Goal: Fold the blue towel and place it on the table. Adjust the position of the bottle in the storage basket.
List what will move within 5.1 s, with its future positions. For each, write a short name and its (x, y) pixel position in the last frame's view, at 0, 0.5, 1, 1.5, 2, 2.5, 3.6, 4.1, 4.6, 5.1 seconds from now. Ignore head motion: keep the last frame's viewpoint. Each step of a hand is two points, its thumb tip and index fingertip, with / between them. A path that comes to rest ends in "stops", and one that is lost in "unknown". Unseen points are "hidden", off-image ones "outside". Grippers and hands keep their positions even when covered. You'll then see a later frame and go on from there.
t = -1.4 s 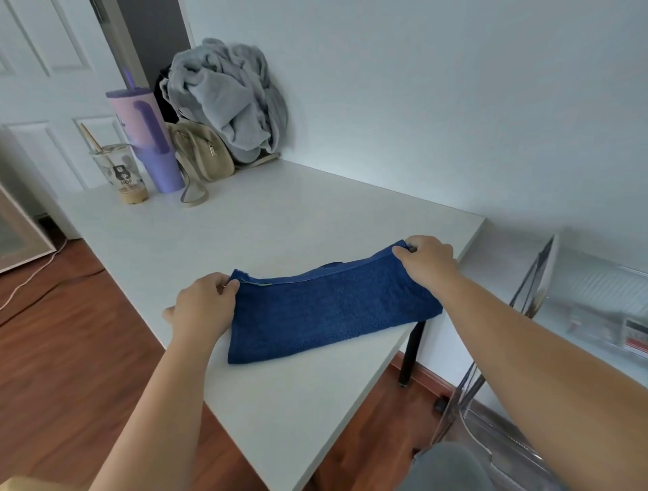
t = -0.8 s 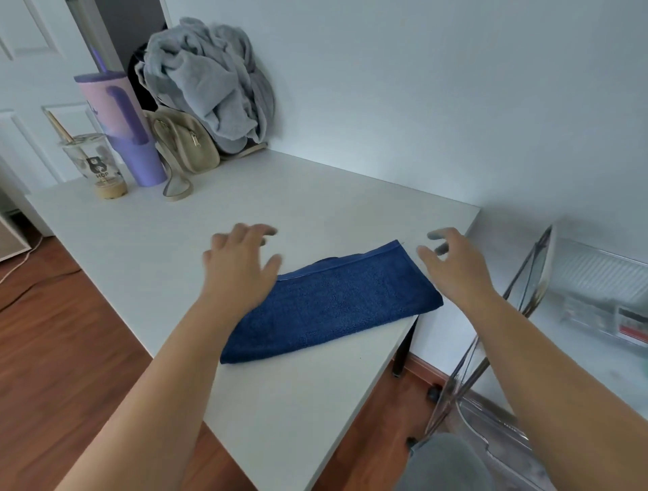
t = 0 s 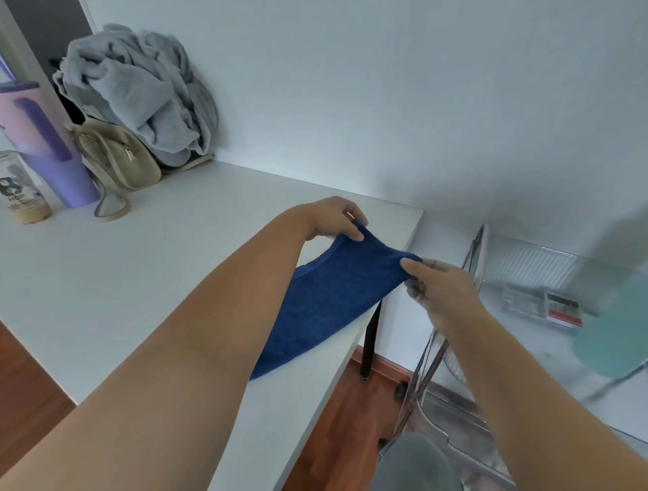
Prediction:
blue towel: (329, 294) (314, 299) (295, 306) (298, 309) (301, 315) (304, 307) (317, 294) stops
translucent bottle of green liquid: (620, 329) (620, 329) (620, 329) (620, 329) (620, 329) (620, 329) (620, 329) (620, 329) outside outside
left hand: (359, 240)/(363, 229) (291, 241)/(299, 233) (226, 300)/(242, 300) (224, 308)/(249, 315) (318, 270)/(316, 268) (303, 251)/(289, 248) (335, 282)/(335, 252) (604, 258)/(601, 211) outside outside
right hand: (401, 265)/(405, 266) (352, 257)/(350, 252) (290, 354)/(283, 343) (293, 370)/(284, 360) (356, 290)/(358, 295) (343, 285)/(357, 278) (364, 293)/(370, 260) outside outside outside

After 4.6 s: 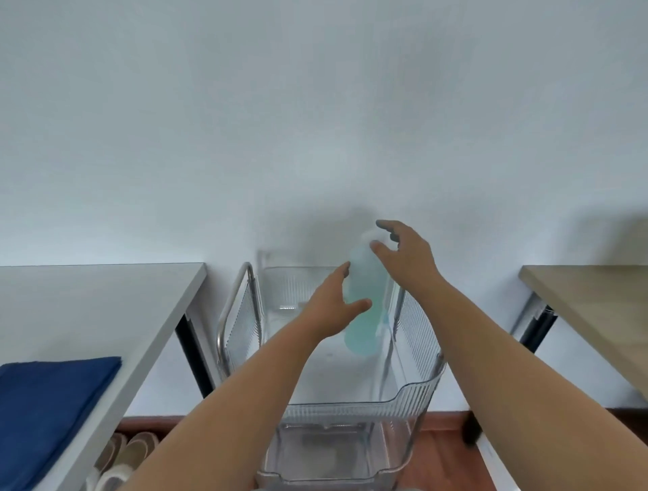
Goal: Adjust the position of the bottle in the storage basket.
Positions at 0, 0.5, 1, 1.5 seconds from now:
translucent bottle of green liquid: (367, 294) (373, 284) (285, 279) (266, 261)
left hand: (370, 301)/(349, 262) (380, 298)/(351, 260) (309, 281)/(272, 248) (293, 271)/(256, 243)
right hand: (372, 242)/(376, 222) (356, 250)/(356, 227) (282, 236)/(282, 202) (265, 236)/(258, 213)

